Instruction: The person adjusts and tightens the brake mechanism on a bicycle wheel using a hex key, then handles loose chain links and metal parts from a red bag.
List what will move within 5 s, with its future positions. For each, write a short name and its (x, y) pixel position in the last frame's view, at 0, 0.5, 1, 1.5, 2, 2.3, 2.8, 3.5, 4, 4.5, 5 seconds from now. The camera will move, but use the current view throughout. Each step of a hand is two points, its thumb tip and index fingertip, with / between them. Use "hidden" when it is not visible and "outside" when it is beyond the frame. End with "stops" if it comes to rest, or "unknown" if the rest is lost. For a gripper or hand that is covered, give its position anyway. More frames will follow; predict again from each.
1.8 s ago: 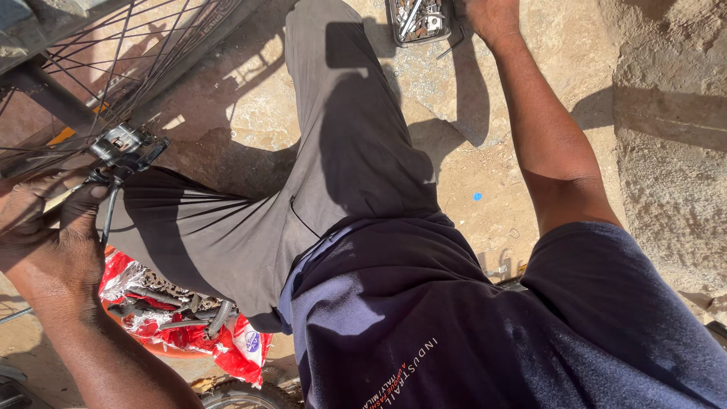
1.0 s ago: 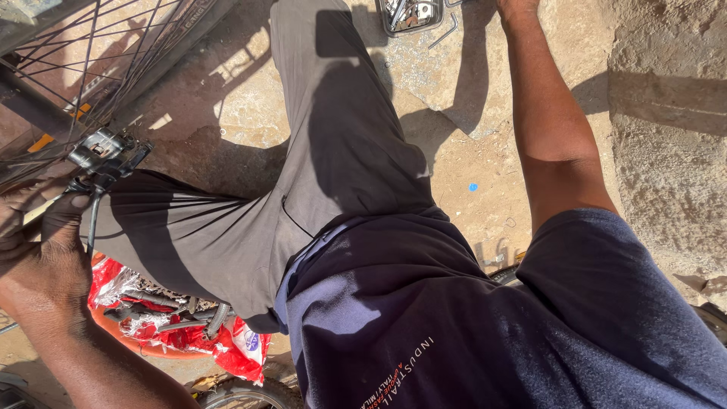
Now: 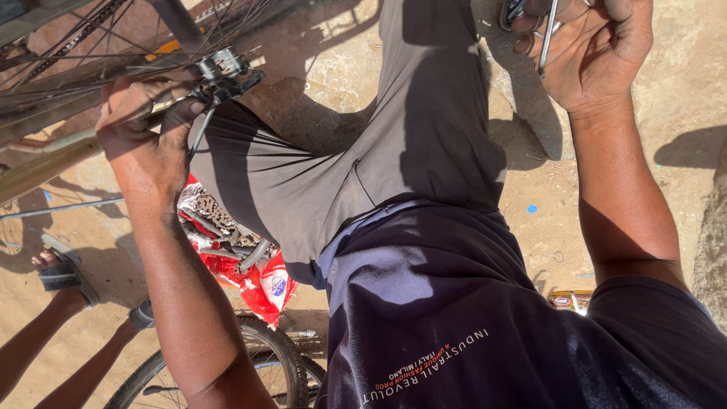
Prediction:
long silver hex key: (549, 34) (288, 76) (294, 95) (273, 49) (292, 38) (295, 35) (308, 60) (285, 38) (304, 52) (332, 84) (331, 83)
left hand: (202, 108)/(181, 101) (204, 102)/(186, 85) (206, 101)/(189, 89) (207, 100)/(189, 88) (212, 97)/(195, 87) (215, 93)/(192, 85) (205, 96)/(191, 87) (208, 99)/(192, 82) (204, 106)/(182, 92) (215, 93)/(191, 71) (210, 81)/(195, 66)
right hand: (549, 12)/(553, 7) (290, 82)/(292, 84) (276, 68)/(271, 67) (284, 42)/(288, 39) (313, 8)/(309, 27) (315, 11)/(316, 20) (318, 56)/(316, 64) (317, 28)/(313, 33) (281, 62)/(275, 49) (278, 42)/(278, 54) (288, 31)/(293, 43)

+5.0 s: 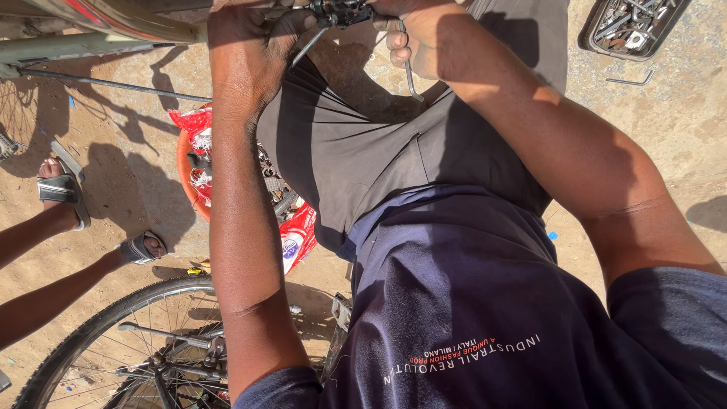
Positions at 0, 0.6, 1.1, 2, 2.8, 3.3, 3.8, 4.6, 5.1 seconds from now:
long silver hex key: (407, 61) (377, 71) (384, 56) (391, 60) (400, 31) (387, 26) (390, 19) (398, 59) (383, 72)
left hand: (305, 22)/(296, 2) (306, 18)/outside (303, 19)/outside (303, 11)/(298, 0) (303, 15)/outside (290, 20)/(281, 8) (276, 17)/(262, 19) (279, 23)/(268, 18) (276, 15)/(260, 13)
right hand: outside/(382, 10) outside/(361, 13) outside/(369, 5) outside/(378, 8) (366, 20)/(383, 37) (363, 26)/(370, 20) (362, 6)/(370, 13) (363, 16)/(373, 22) (354, 7)/(351, 22)

